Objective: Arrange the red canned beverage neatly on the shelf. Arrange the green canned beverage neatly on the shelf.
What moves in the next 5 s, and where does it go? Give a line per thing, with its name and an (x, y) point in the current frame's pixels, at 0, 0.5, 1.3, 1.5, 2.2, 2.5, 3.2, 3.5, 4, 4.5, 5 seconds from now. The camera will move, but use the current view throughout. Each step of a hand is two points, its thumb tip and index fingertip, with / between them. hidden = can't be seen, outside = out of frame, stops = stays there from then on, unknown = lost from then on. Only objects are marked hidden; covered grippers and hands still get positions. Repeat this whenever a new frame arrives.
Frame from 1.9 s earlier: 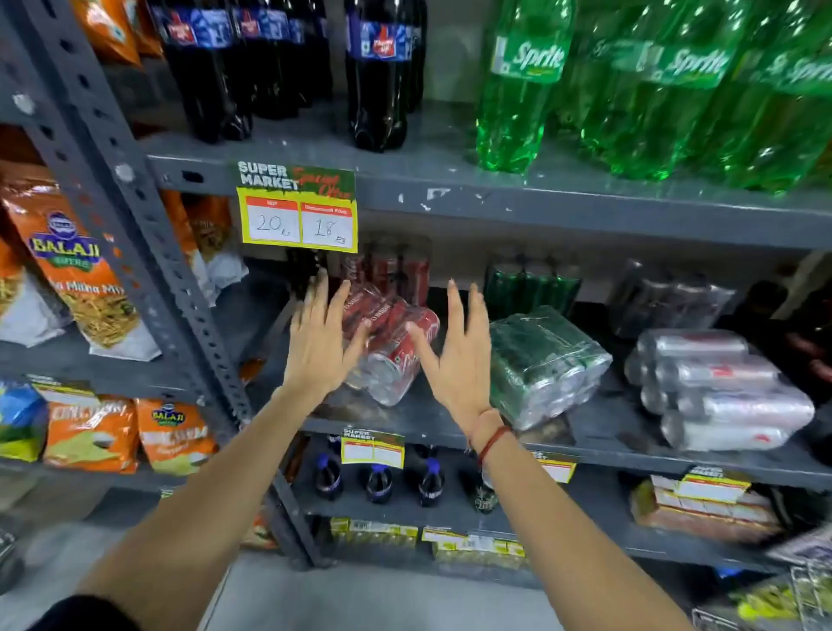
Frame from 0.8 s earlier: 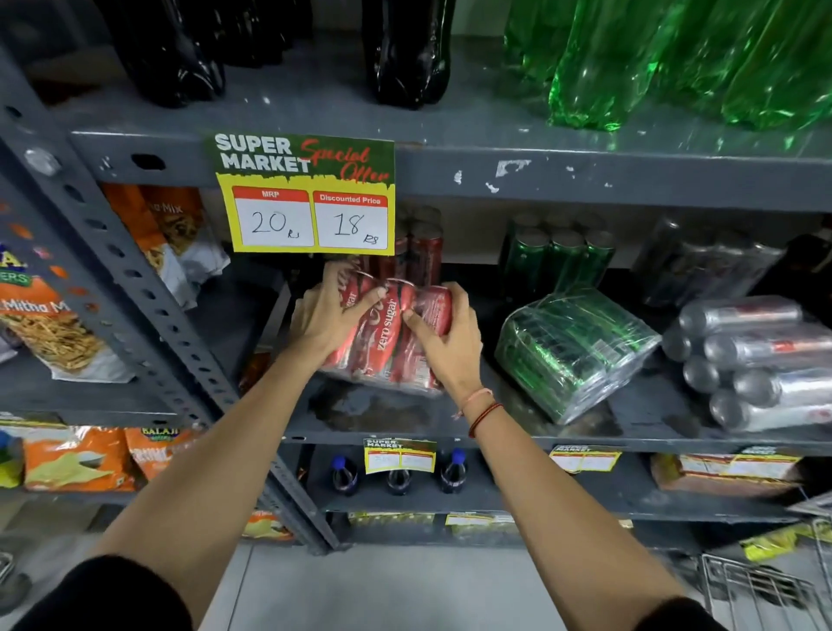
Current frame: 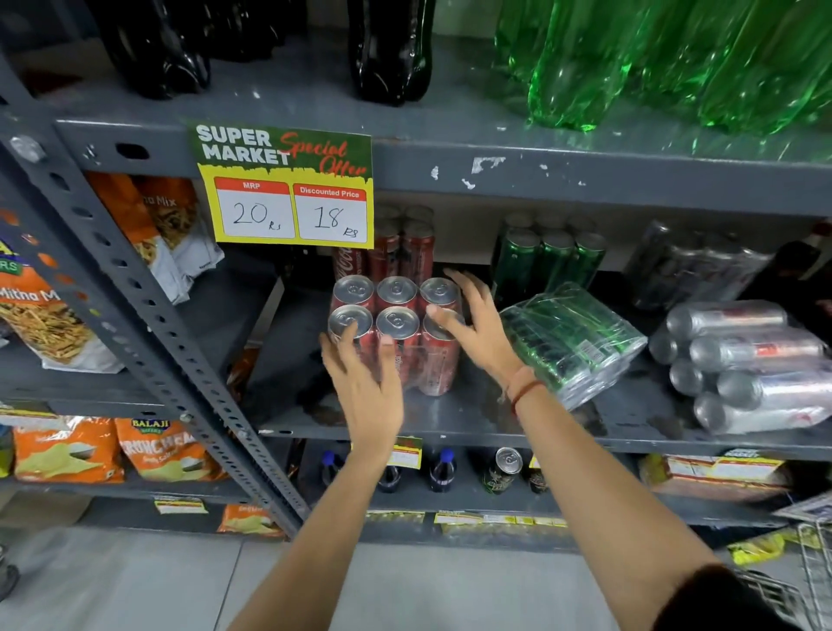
six-pack of red Coca-Cola cans: (395, 329) (388, 328) (376, 333) (371, 325) (373, 319) (378, 320) (372, 323) stops
six-pack of green cans: (572, 343) (572, 343) (572, 343) (572, 343) (572, 343) (572, 343) (560, 355) (566, 353) (597, 340) (585, 338) (586, 339)
left hand: (390, 339)/(356, 321) (392, 328)/(361, 305) (341, 307)/(333, 293) (418, 360)/(360, 336) (365, 354)/(350, 295) (352, 351)/(353, 283) (556, 337)/(493, 306) (576, 330)/(479, 311) (600, 345)/(533, 294) (559, 382)/(542, 327) (608, 331)/(543, 309)
right hand: (426, 311)/(444, 276) (424, 311)/(423, 283) (398, 330)/(412, 306) (376, 278)/(385, 256) (399, 303)/(421, 283) (399, 310)/(429, 289) (582, 308)/(610, 283) (568, 317)/(572, 280) (600, 317)/(609, 277) (600, 365)/(624, 341) (596, 313)/(584, 292)

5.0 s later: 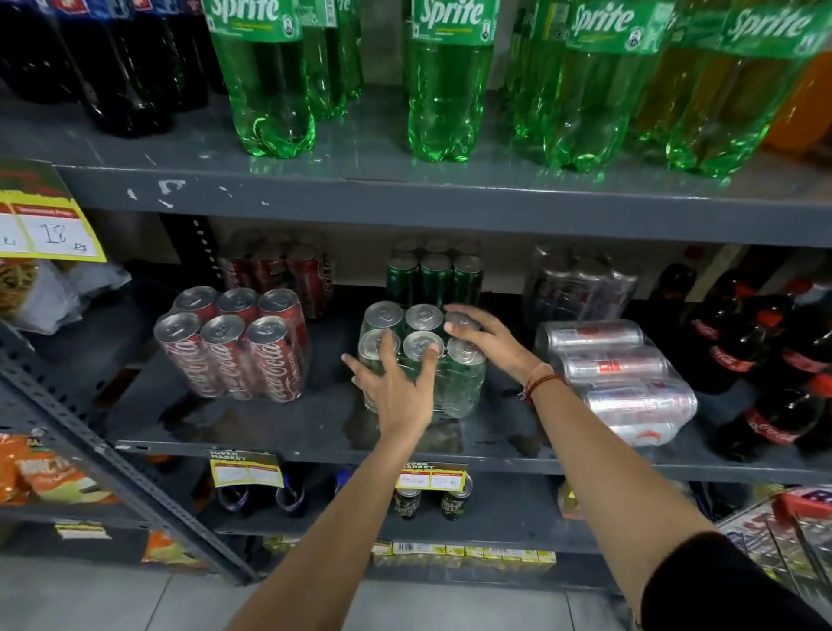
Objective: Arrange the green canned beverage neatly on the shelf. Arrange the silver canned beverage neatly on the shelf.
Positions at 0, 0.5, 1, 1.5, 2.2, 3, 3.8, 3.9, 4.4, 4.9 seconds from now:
six-pack of silver cans: (616, 380) (616, 380) (616, 380) (616, 380) (609, 385) (585, 390) (631, 365) (631, 365) (608, 370) (605, 365)
left hand: (435, 346)/(388, 327) (410, 329)/(401, 307) (495, 365)/(419, 348) (433, 384)/(408, 322) (476, 306)/(460, 261) (646, 345)/(629, 328) (628, 346)/(602, 315) (651, 354)/(614, 321) (598, 318)/(603, 305) (678, 400)/(615, 352)
right hand: (442, 330)/(441, 311) (437, 370)/(460, 338) (402, 319)/(399, 297) (453, 332)/(466, 310) (576, 342)/(609, 331) (641, 372)/(666, 394) (690, 359)/(721, 335) (687, 347)/(707, 321) (636, 375)/(668, 358) (637, 317)/(644, 299)

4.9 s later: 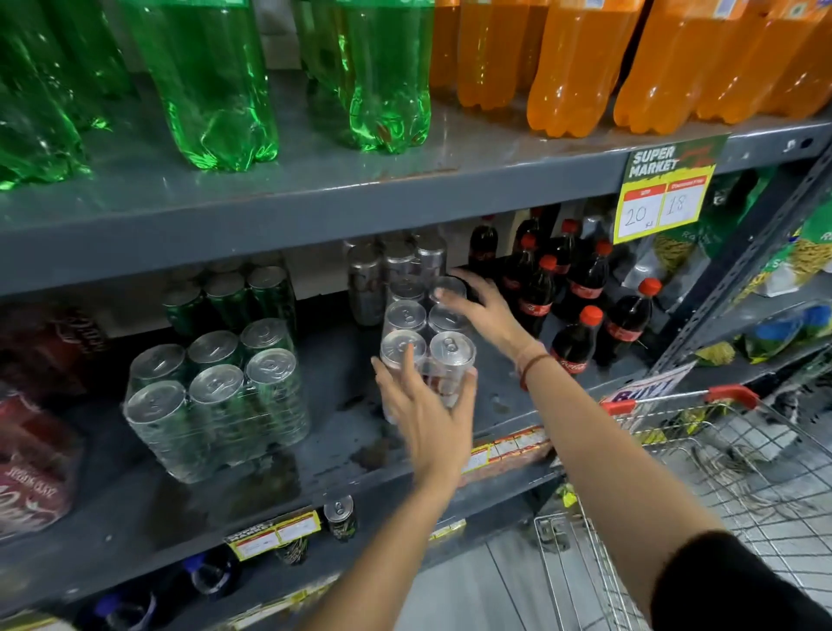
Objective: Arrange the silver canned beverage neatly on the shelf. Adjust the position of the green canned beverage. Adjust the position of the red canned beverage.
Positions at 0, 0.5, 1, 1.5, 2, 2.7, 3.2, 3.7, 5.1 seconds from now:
six-pack of red Coca-Cola cans: (26, 466) (26, 466) (26, 466) (26, 466) (26, 466) (26, 466) (26, 466) (26, 466) (31, 439)
six-pack of green cans: (218, 397) (218, 397) (218, 397) (218, 397) (218, 397) (218, 397) (227, 410) (238, 444) (236, 447)
six-pack of silver cans: (426, 349) (424, 339) (428, 339) (442, 373) (445, 377) (458, 371) stops
left hand: (477, 373)/(416, 340) (437, 377)/(403, 321) (414, 377)/(397, 312) (424, 416)/(408, 346) (427, 420)/(415, 352) (196, 395)/(126, 342) (205, 459)/(161, 370) (205, 495)/(166, 402) outside
right hand: (435, 296)/(442, 274) (448, 307)/(460, 281) (448, 351)/(467, 293) (468, 388)/(491, 325) (469, 395)/(493, 329) (259, 417)/(277, 329) (262, 433)/(274, 347) (277, 470)/(284, 375) outside

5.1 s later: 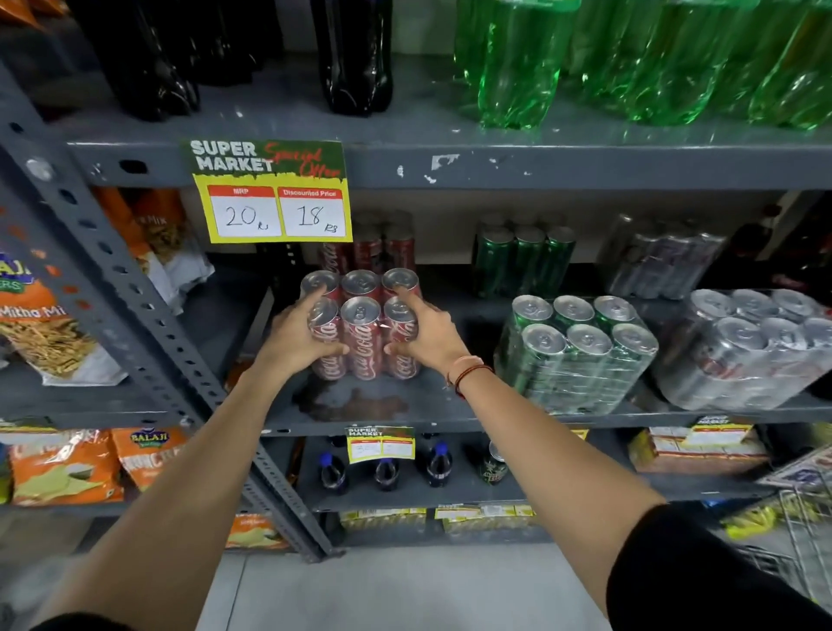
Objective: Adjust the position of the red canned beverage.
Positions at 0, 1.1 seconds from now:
six-pack of red Coca-Cola cans: (363, 321) (366, 349)
left hand: (352, 351)/(326, 286) (350, 390)/(323, 321)
right hand: (384, 351)/(397, 289) (391, 388)/(405, 315)

